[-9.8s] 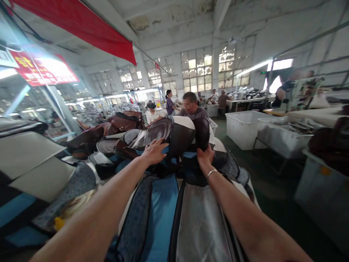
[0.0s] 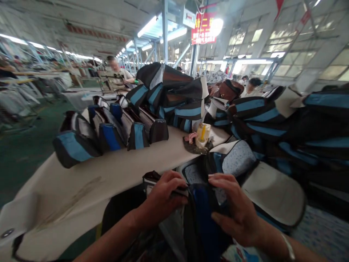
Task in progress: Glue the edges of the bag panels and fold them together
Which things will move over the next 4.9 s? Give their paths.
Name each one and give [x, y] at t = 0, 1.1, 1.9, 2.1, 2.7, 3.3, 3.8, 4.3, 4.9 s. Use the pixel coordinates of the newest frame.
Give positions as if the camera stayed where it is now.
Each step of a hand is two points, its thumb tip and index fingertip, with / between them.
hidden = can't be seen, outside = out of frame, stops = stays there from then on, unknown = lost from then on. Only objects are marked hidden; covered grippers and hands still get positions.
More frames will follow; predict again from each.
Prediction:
black bag with dark blue stripe: [195, 217] [205, 208] [204, 216] [206, 225] [212, 230] [167, 251] [170, 243] [175, 236] [175, 240]
left hand: [188, 201]/[188, 188] [200, 190]/[199, 193] [199, 180]/[198, 196] [207, 196]/[196, 205] [199, 193]/[196, 200] [173, 228]/[170, 214] [172, 214]/[173, 215] [175, 206]/[175, 213] [178, 199]/[167, 215]
right hand: [215, 216]/[213, 184] [206, 190]/[206, 188] [211, 193]/[205, 197] [215, 204]/[207, 204] [207, 191]/[211, 192] [176, 219]/[177, 207] [178, 215]/[181, 202] [183, 201]/[185, 203] [188, 206]/[184, 210]

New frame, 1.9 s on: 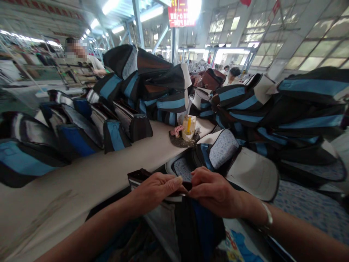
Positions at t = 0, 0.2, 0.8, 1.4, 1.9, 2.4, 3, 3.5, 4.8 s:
black bag with dark blue stripe: [191, 224] [194, 233] [200, 242] outside outside [156, 261] outside outside hidden
left hand: [184, 183]/[184, 200] [194, 199]/[183, 210] [184, 200]/[181, 208] [150, 259]/[150, 235] [152, 235]/[154, 234] [155, 221]/[157, 230] [159, 214]/[146, 236] [168, 233]/[152, 250] [176, 181]/[172, 171]
right hand: [197, 195]/[192, 200] [203, 207]/[194, 209] [193, 195]/[197, 196] [156, 243]/[157, 224] [158, 238]/[163, 217] [165, 213]/[169, 214] [171, 218]/[167, 223] [169, 231]/[178, 232] [154, 194]/[154, 196]

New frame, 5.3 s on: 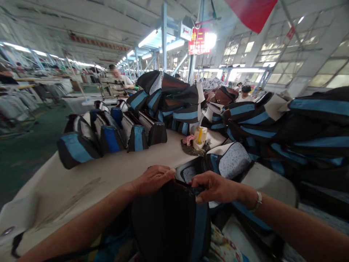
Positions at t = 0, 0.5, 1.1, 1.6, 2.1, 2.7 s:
black bag with light blue stripe: [172, 220] [184, 226] [182, 227] [182, 229] [187, 234] [193, 226]
left hand: [177, 172]/[176, 184] [197, 205]/[190, 200] [193, 202]/[187, 205] [189, 200]/[187, 207] [199, 214]/[190, 221] [175, 194]/[172, 200]
right hand: [198, 207]/[197, 199] [199, 203]/[195, 197] [195, 203]/[196, 203] [198, 205]/[190, 203] [201, 196]/[202, 202] [197, 188]/[195, 189]

